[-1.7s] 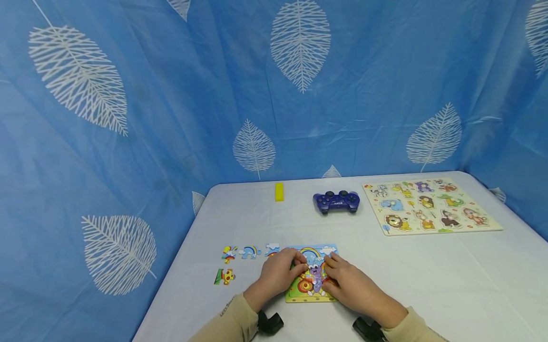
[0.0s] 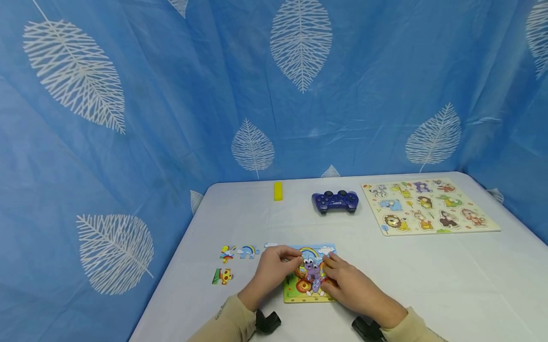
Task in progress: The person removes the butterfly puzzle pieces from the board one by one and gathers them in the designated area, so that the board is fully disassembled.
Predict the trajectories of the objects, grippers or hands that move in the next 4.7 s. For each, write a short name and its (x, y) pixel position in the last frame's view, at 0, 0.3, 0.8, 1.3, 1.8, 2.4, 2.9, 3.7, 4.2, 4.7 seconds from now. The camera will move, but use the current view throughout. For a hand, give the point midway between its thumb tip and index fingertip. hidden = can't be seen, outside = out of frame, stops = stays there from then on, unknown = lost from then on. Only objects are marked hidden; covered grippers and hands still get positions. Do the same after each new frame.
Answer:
purple butterfly face puzzle piece: (310, 267) (304, 263) (269, 263) (247, 276) stops
left hand: (305, 260) (299, 258) (264, 255) (245, 268) (243, 270) (246, 272) (246, 273) (267, 260) (309, 270) (323, 268)

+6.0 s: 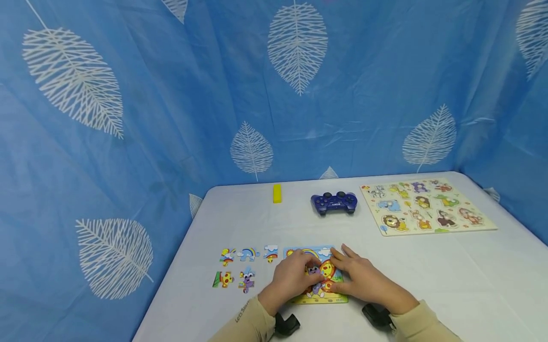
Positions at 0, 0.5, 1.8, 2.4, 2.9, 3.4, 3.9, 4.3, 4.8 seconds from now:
yellow upper wing puzzle piece: (329, 271) (330, 270) (330, 271) (328, 270) (285, 264) (272, 276) stops
left hand: (325, 274) (325, 274) (326, 271) (324, 270) (282, 263) (266, 278) (271, 277) stops
right hand: (331, 275) (329, 275) (329, 275) (329, 277) (331, 277) (330, 276) (319, 280) (314, 293) (315, 293)

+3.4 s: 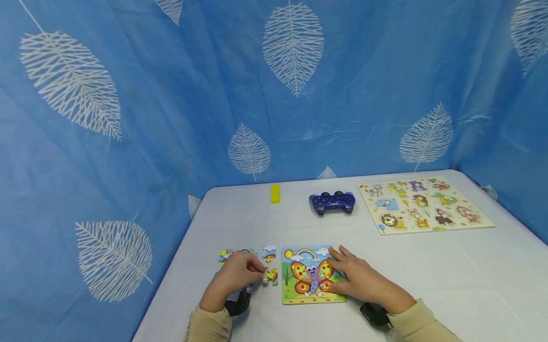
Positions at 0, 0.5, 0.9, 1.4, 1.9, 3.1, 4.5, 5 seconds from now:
green corner puzzle piece with red arc: (293, 291) (293, 291) (293, 291) (293, 291) (293, 291) (293, 288) (208, 308) (211, 313)
left hand: (264, 278) (269, 276) (271, 277) (269, 276) (287, 275) (300, 291) (213, 311) (214, 317)
right hand: (328, 276) (317, 279) (312, 292) stops

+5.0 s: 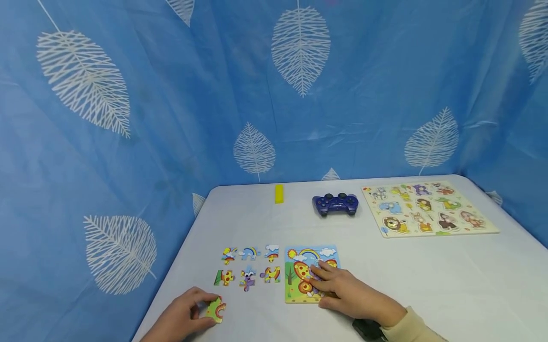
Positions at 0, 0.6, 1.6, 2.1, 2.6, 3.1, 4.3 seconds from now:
left hand: (218, 314) (219, 311) (310, 294) (316, 296) (314, 293) (313, 292) (315, 288)

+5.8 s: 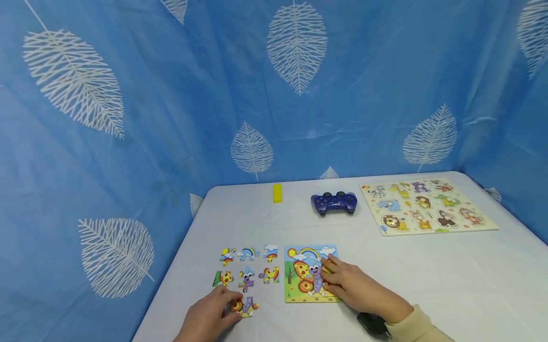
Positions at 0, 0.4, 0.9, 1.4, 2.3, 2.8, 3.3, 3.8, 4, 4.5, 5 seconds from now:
corner puzzle piece with round red wing: hidden hidden hidden (334, 287) (334, 288) (333, 287) (334, 287) (332, 287) (328, 284) (282, 298) (270, 303)
left hand: (244, 311) (244, 312) (296, 300) (339, 293) (334, 294) (334, 293) (337, 294) (333, 288) (330, 287) (287, 304) (273, 308)
right hand: (323, 282) (324, 281) (324, 278) (332, 265) (332, 269) stops

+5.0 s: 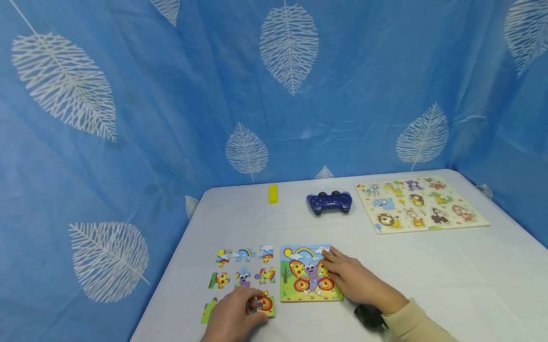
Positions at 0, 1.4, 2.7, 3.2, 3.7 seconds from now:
left hand: (268, 309) (267, 314) (275, 262) stops

